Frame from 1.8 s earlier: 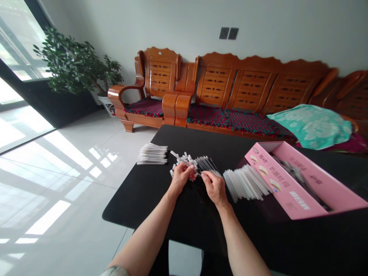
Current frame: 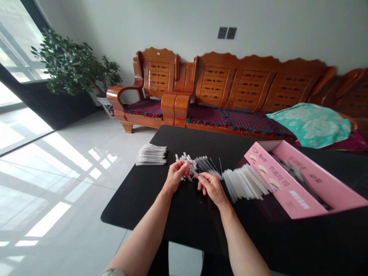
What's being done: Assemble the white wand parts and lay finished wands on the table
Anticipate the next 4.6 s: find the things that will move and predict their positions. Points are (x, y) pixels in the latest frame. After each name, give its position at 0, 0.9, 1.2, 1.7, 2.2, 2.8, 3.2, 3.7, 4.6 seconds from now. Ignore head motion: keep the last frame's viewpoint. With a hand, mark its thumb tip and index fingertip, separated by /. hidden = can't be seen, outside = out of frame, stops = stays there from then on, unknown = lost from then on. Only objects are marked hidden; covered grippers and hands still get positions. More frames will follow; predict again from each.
white wand tube: (194, 173) (195, 176) (193, 174) (193, 174) (195, 175) (207, 168) (251, 176) hidden hidden
left hand: (188, 164)/(191, 164) (192, 166)/(194, 169) (190, 164)/(192, 167) (190, 165)/(192, 167) (192, 166)/(194, 169) (186, 162)/(187, 161) (185, 164)/(184, 165) (178, 162)/(179, 162) (167, 167)/(169, 165)
right hand: (199, 176)/(196, 179) (200, 176)/(193, 183) (195, 177)/(194, 183) (196, 177)/(193, 183) (197, 177)/(193, 184) (209, 171)/(204, 168) (253, 176)/(252, 174) (232, 171)/(231, 169) (226, 171)/(224, 169)

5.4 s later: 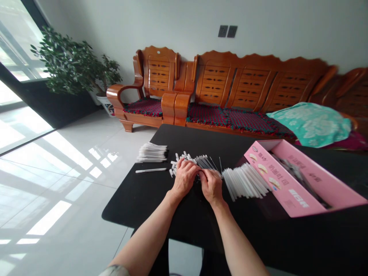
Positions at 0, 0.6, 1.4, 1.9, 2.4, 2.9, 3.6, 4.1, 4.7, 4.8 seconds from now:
white wand tube: hidden (192, 166) (181, 162) (181, 162) (181, 162) (180, 161) (181, 162) (174, 160) (180, 161) (174, 159)
left hand: (198, 170)/(201, 170) (188, 160)/(191, 163) (187, 160)/(189, 164) (187, 160)/(189, 164) (187, 160)/(188, 164) (187, 159)/(188, 164) (187, 160)/(188, 164) (181, 157)/(183, 162) (185, 159)/(187, 163) (180, 157)/(183, 162)

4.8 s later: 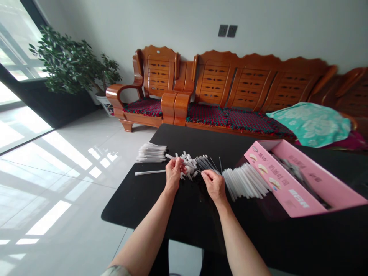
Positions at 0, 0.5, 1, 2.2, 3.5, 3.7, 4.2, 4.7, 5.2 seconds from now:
white wand tube: (174, 159) (165, 159) (172, 159) (194, 176) (194, 174) (197, 178) (226, 168) (241, 177) hidden
left hand: (180, 157)/(182, 162) (172, 156)/(175, 161) (179, 158)/(181, 161) (188, 162)/(192, 164) (191, 164)/(194, 169) (181, 157)/(183, 161) (187, 164)/(186, 163) (187, 165)/(186, 164) (175, 161)/(178, 160)
right hand: (204, 173)/(201, 174) (254, 178)/(254, 176) (225, 169)/(224, 169) (198, 174)/(193, 180) (196, 175)/(190, 182) (196, 176)/(194, 182) (227, 171)/(226, 170) (240, 177)/(240, 173) (229, 170)/(229, 171)

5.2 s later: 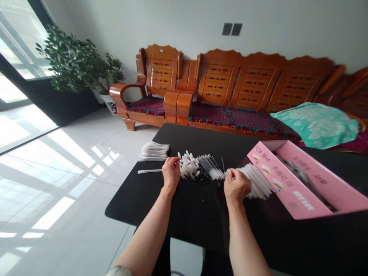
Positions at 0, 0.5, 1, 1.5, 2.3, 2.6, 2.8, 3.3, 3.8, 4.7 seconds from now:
white wand tube: (152, 171) (152, 171) (159, 168) (170, 166) (189, 162) stops
left hand: (177, 161)/(180, 160) (166, 170)/(168, 166) (175, 165)/(178, 164) (207, 172)/(211, 172) (193, 160)/(196, 163) stops
right hand: (232, 170)/(231, 171) (227, 170)/(226, 172) (222, 171)/(220, 171) (211, 172)/(207, 176) (209, 170)/(204, 177) (205, 173)/(203, 178) stops

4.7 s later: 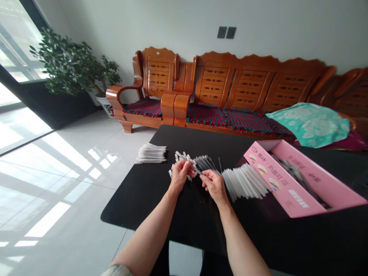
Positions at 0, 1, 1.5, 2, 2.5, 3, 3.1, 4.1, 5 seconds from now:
white wand tube: (186, 161) (177, 157) (181, 160) (171, 156) (170, 156) (192, 166) (196, 169) (194, 173) (195, 174)
left hand: (191, 161)/(192, 164) (184, 158)/(187, 161) (188, 159)/(190, 162) (175, 156)/(178, 158) (176, 155)/(178, 157) (192, 163)/(193, 164) (195, 166)/(197, 167) stops
right hand: (201, 174)/(200, 176) (207, 173)/(206, 174) (206, 172)/(204, 172) (207, 174)/(203, 174) (252, 179)/(252, 178) (227, 170)/(225, 166) (207, 170)/(205, 167) (199, 175)/(195, 181) (199, 175)/(194, 182)

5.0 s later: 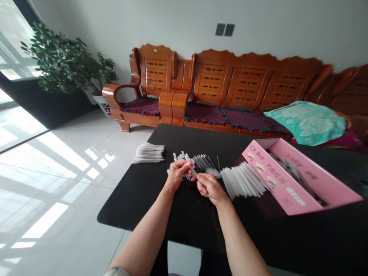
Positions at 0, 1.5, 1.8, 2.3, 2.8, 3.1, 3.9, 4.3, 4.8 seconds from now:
left hand: (192, 163)/(193, 166) (182, 161)/(184, 161) (161, 156)/(162, 149) (160, 146)/(160, 143) (165, 156)/(164, 151) (168, 160)/(167, 152) (157, 159)/(159, 158) (167, 162)/(169, 158) (189, 168)/(194, 166)
right hand: (197, 174)/(192, 182) (219, 169)/(219, 171) (217, 169)/(217, 172) (216, 169)/(216, 172) (216, 169)/(215, 173) (216, 170)/(215, 173) (216, 170)/(215, 174) (216, 170)/(215, 174) (200, 173)/(197, 176)

